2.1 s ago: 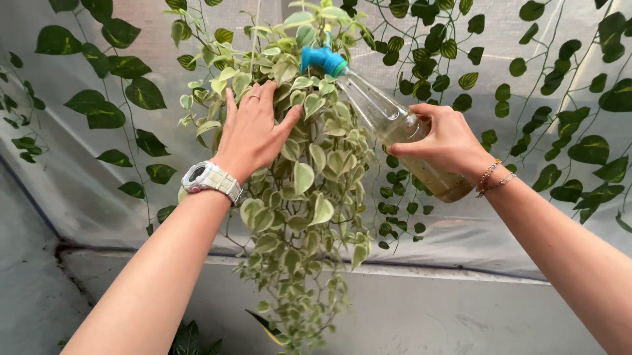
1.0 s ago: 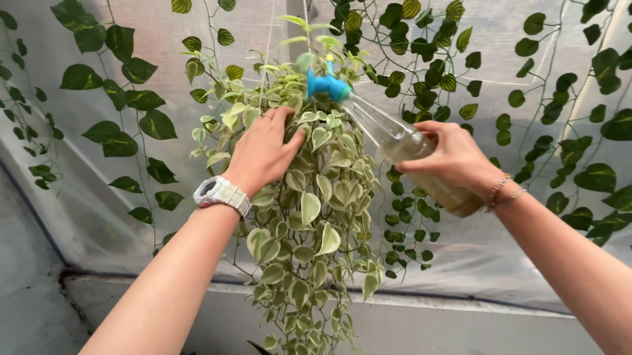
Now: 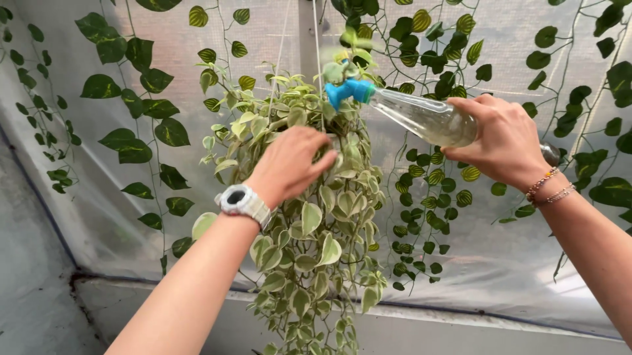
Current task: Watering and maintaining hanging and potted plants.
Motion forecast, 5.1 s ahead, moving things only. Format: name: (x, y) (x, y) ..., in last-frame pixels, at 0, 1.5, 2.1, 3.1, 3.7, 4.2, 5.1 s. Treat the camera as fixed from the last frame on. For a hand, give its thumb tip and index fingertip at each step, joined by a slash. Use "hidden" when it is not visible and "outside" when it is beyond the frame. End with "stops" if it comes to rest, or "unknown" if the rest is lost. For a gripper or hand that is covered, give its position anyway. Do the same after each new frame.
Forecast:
clear bottle with blue sprinkler cap: (444, 122) outside outside hidden hidden hidden hidden
left hand: (336, 153)/(323, 143) (614, 318)/(597, 292) outside unknown
right hand: (447, 153)/(450, 103) outside outside unknown

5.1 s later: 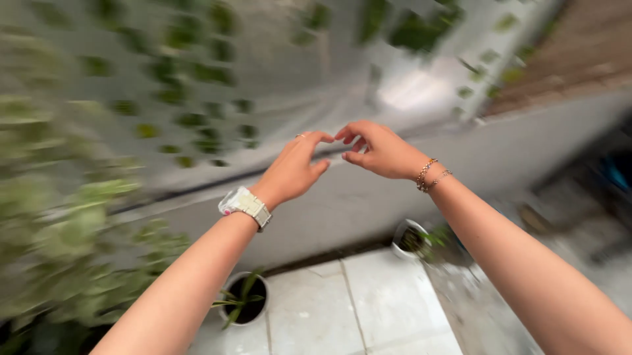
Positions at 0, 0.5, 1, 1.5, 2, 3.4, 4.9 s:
variegated trailing plant in white hanging pot: (54, 212) (54, 212) (54, 212) (54, 212) (54, 212) outside outside
left hand: (326, 164)/(330, 140) (68, 103)/(48, 54) outside unknown
right hand: (345, 155)/(341, 141) (78, 81)/(64, 53) outside unknown

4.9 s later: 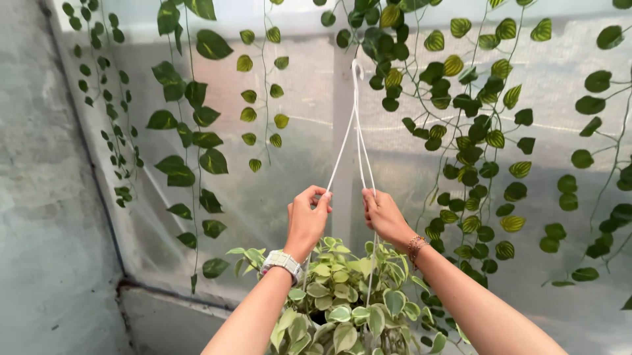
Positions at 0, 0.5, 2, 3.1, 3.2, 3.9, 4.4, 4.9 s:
variegated trailing plant in white hanging pot: (341, 311) (342, 305) (336, 268) (345, 274) (348, 273) (337, 283) (372, 307) outside
left hand: (328, 194)/(328, 196) (323, 174)/(324, 169) (318, 149)/(319, 141) (333, 155)/(336, 149) (333, 157)/(337, 150) (344, 157)/(349, 149) (396, 169)/(403, 164) (552, 192)/(566, 200)
right hand: (364, 188)/(369, 207) (363, 185)/(365, 201) (364, 169)/(368, 170) (388, 169)/(394, 175) (385, 167)/(392, 175) (389, 168)/(397, 178) (432, 194)/(440, 207) (586, 269)/(597, 287)

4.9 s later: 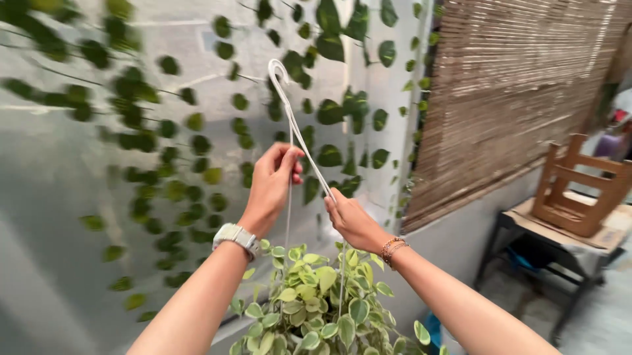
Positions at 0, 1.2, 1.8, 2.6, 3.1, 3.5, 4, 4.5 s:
variegated trailing plant in white hanging pot: (321, 316) (457, 194) (462, 171) (461, 174) (468, 175) (473, 172) (470, 184) (461, 198)
left hand: (295, 151)/(303, 154) (461, 122)/(458, 130) (450, 105)/(446, 115) (424, 110)/(419, 100) (435, 104)/(428, 106) (439, 102)/(432, 104) (434, 112)/(431, 94) (429, 132)/(429, 114)
right hand: (325, 200)/(332, 210) (449, 143)/(441, 143) (447, 122)/(440, 131) (438, 121)/(434, 130) (439, 118)/(436, 126) (431, 122)/(432, 130) (428, 128)/(427, 139) (428, 140)/(419, 140)

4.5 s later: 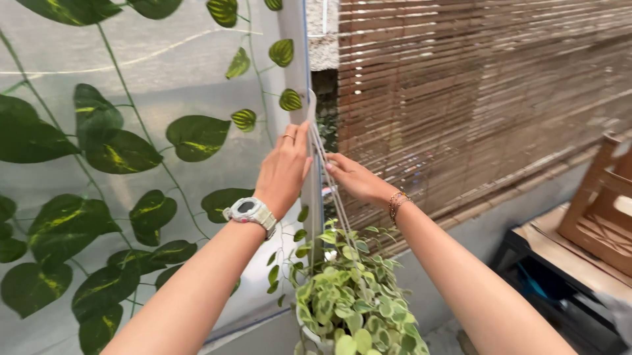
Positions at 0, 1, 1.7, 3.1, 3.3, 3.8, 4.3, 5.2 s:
variegated trailing plant in white hanging pot: (354, 301) (383, 304) (373, 323) (370, 324) (369, 328) (396, 311) stops
left hand: (310, 160)/(304, 123) (368, 297)/(357, 297) (356, 328)/(331, 315) (333, 337)/(332, 304) (336, 331)/(322, 306) (401, 299)/(380, 286) outside outside
right hand: (328, 166)/(323, 159) (426, 276)/(424, 274) (416, 295)/(422, 310) (399, 327)/(404, 339) (402, 324)/(402, 329) (449, 352)/outside outside outside

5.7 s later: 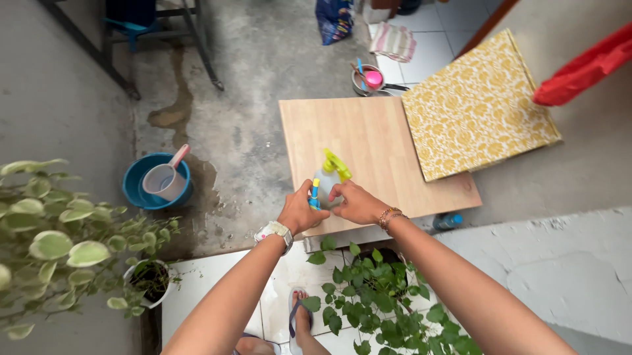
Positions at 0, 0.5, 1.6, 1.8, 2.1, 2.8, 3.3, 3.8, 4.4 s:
clear bottle with blue sprinkler cap: (314, 204) (245, 230) outside outside hidden outside outside outside outside
left hand: (329, 215)/(314, 194) (272, 184)/(244, 166) outside outside outside outside outside outside outside
right hand: (332, 212)/(333, 201) (282, 239)/(274, 196) (37, 172)/outside outside outside outside outside (6, 171)/outside outside

